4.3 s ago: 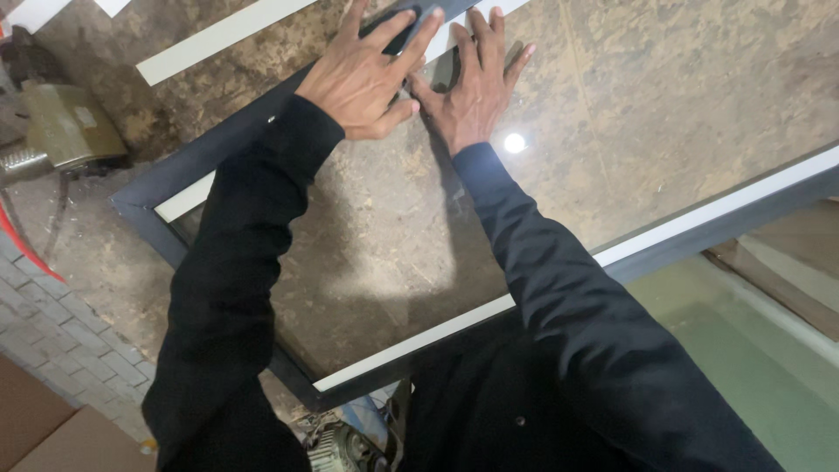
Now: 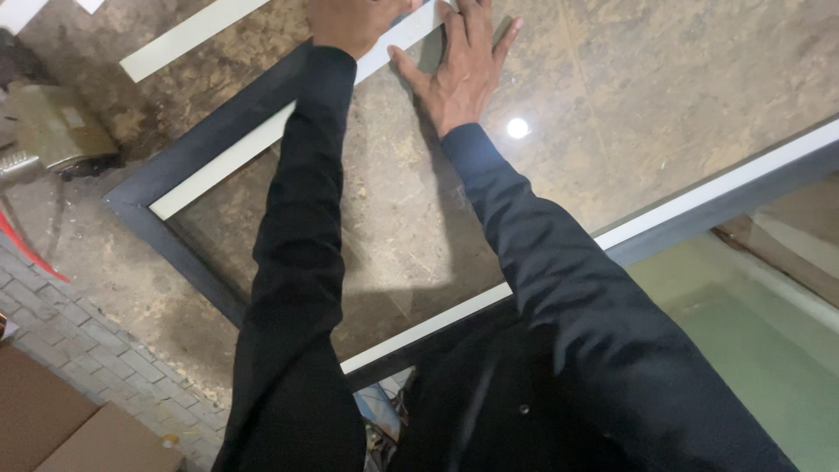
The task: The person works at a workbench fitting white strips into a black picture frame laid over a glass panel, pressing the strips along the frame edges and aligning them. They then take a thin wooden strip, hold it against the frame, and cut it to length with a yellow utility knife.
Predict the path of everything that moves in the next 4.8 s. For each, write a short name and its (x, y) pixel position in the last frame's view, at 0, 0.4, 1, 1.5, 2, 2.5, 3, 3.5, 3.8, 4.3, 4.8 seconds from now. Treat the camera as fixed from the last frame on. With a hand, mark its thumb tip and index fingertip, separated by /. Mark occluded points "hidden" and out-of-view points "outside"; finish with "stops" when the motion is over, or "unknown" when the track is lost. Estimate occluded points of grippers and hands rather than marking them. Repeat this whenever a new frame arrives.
yellow utility knife: hidden hidden hidden hidden hidden outside outside (400, 215) (425, 297) (449, 330) (502, 262)
thin wooden strip: hidden hidden hidden hidden hidden hidden outside outside outside outside (526, 192)
right hand: (396, 51)/(449, 5) (393, 50)/(442, 5) (401, 47)/(445, 5) (398, 49)/(445, 3) (398, 41)/outside outside outside (405, 163)/(380, 177) outside outside (550, 215)/(534, 207)

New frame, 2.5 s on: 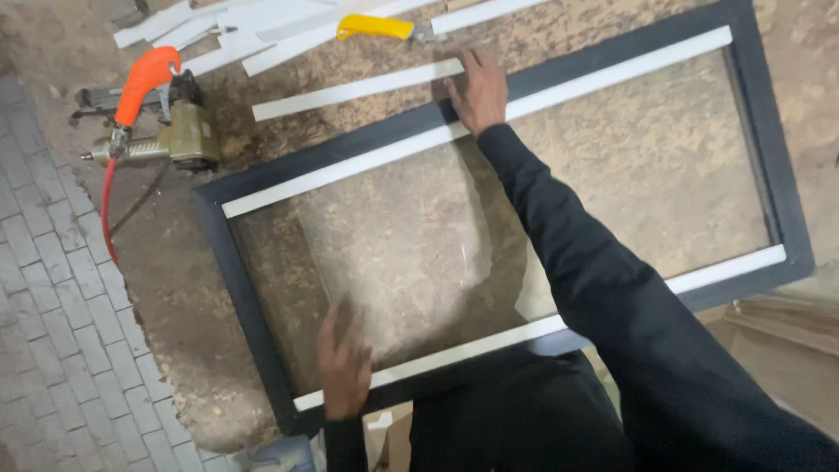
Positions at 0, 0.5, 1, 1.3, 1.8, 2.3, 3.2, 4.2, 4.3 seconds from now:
yellow utility knife: (380, 28) (372, 42) (415, 263) (414, 351) (429, 389) (490, 318) (502, 343) (470, 370) (470, 369)
thin wooden strip: hidden outside outside outside outside (516, 266) (552, 235) (674, 249) (677, 247)
left hand: (365, 344)/(356, 318) (377, 382)/(361, 369) (428, 280)/(398, 257) (427, 361)/(409, 353) (454, 388)/(433, 382) (518, 324)/(510, 303) (512, 343)/(500, 320) (458, 379)/(460, 341) (458, 378)/(460, 340)
right hand: (446, 80)/(457, 49) (404, 56)/(387, 12) (429, 224)/(409, 230) (483, 3)/outside outside (533, 280)/(521, 270) (554, 308)/(554, 280) (663, 305)/(675, 289) (663, 307)/(678, 286)

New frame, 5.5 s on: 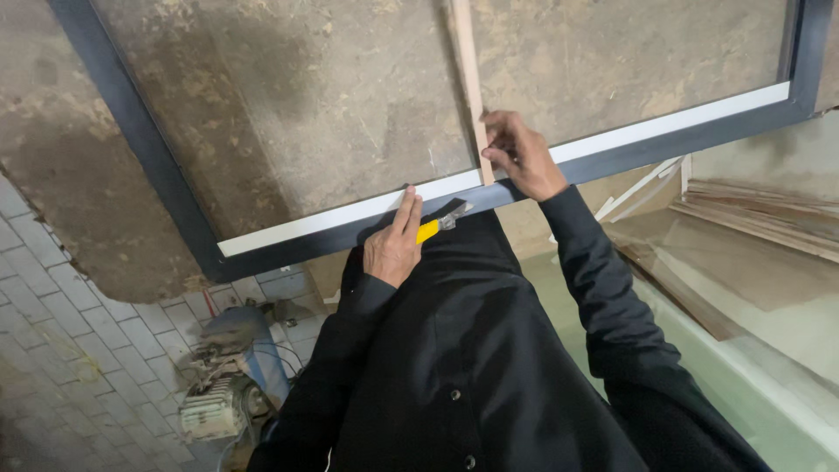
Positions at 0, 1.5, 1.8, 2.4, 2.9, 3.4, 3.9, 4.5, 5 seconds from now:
yellow utility knife: (429, 229) (430, 230) (431, 232) (431, 233) (413, 230) (386, 115) (429, 108) (435, 114) (450, 113)
thin wooden strip: (472, 85) (473, 96) (479, 99) (479, 102) (465, 109) (451, 93) stops
left hand: (410, 237)/(416, 198) (409, 238)/(416, 199) (410, 241)/(417, 201) (415, 245)/(418, 202) (413, 232)/(419, 210) (413, 150)/(468, 166) (440, 175)/(478, 182) (444, 177)/(474, 184) (455, 176)/(482, 182)
right hand: (488, 152)/(491, 118) (486, 171)/(471, 144) (490, 172)/(477, 144) (491, 191)/(485, 164) (481, 228)/(477, 176) (476, 231)/(472, 184) (471, 236)/(473, 192) stops

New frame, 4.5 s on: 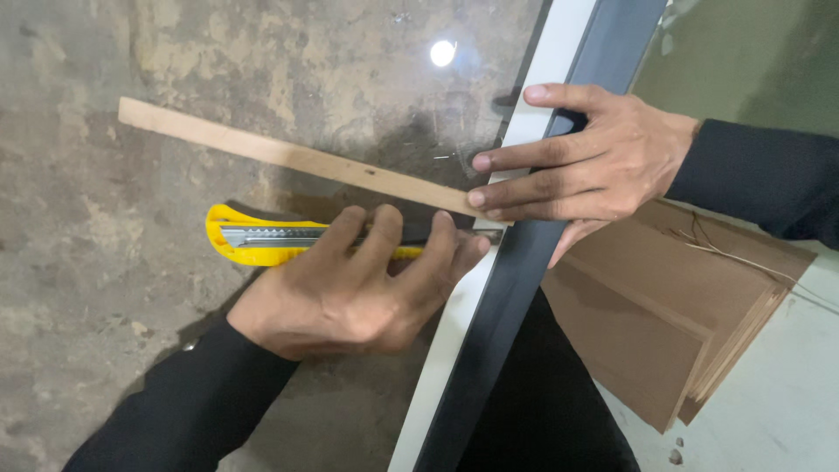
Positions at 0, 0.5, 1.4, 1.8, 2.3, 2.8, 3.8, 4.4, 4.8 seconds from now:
yellow utility knife: (321, 239) (332, 214) (338, 221) (340, 226) (337, 243) (303, 236) (335, 230) (337, 231) (335, 240)
left hand: (430, 272)/(472, 233) (440, 257)/(477, 218) (452, 251)/(486, 205) (454, 250)/(488, 206) (456, 234)/(471, 193) (421, 232)/(442, 183) (448, 264)/(489, 208) (443, 258)/(480, 213) (446, 245)/(478, 206)

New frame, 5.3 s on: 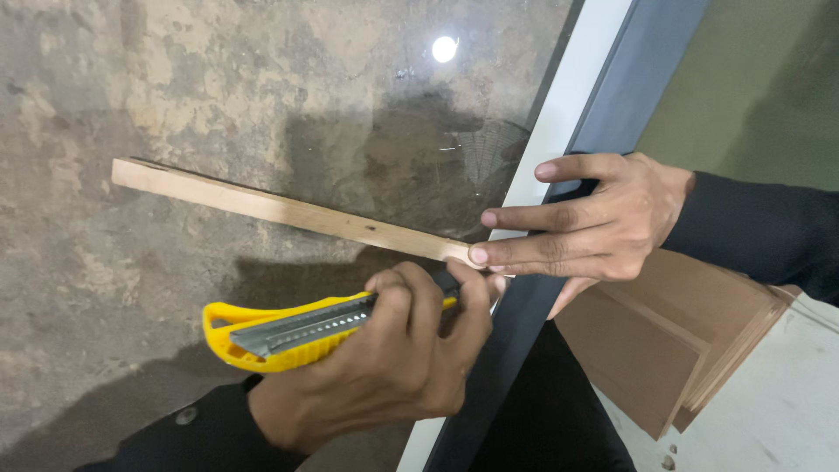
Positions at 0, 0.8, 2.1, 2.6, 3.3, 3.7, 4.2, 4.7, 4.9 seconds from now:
yellow utility knife: (328, 325) (286, 313) (334, 313) (335, 329) (284, 342) (269, 338) (330, 309) (333, 330) (333, 346)
left hand: (455, 300)/(471, 253) (423, 312)/(456, 269) (443, 318)/(479, 277) (465, 311)/(485, 259) (422, 295)/(441, 250) (407, 318)/(443, 277) (438, 313)/(477, 282) (454, 309)/(487, 270) (472, 305)/(480, 261)

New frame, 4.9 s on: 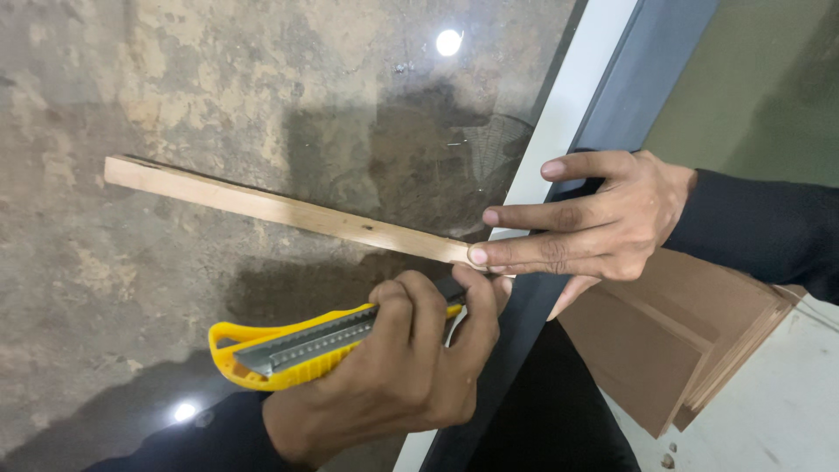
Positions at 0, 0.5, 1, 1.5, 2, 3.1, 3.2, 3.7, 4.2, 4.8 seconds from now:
yellow utility knife: (332, 340) (282, 336) (321, 303) (330, 307) (330, 329) (306, 326) (317, 311) (329, 307) (330, 320) (308, 332)
left hand: (472, 300)/(480, 255) (422, 286)/(424, 237) (436, 312)/(478, 280) (435, 302)/(477, 274) (467, 312)/(491, 263) (428, 319)/(473, 285) (432, 312)/(476, 282) (439, 304)/(476, 272) (463, 315)/(481, 256) (435, 289)/(462, 245)

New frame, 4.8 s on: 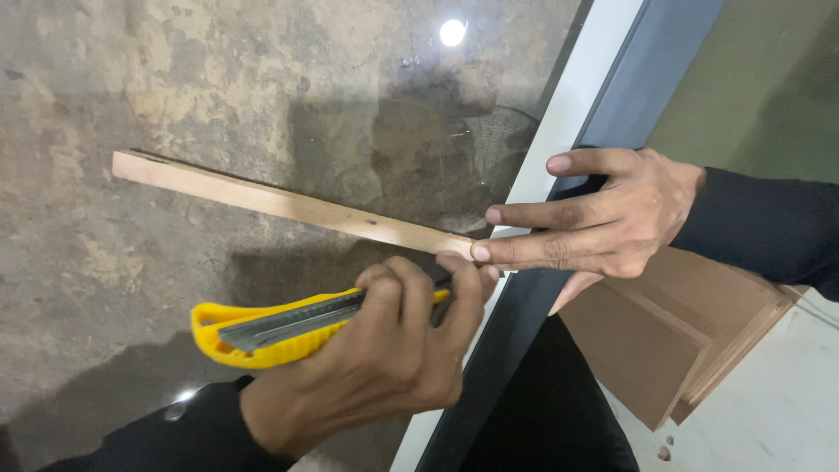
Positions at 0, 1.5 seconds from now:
yellow utility knife: (315, 323) (332, 296)
left hand: (439, 282)/(466, 239) (454, 307)/(487, 264)
right hand: (551, 312)/(503, 263) (546, 294)/(499, 255)

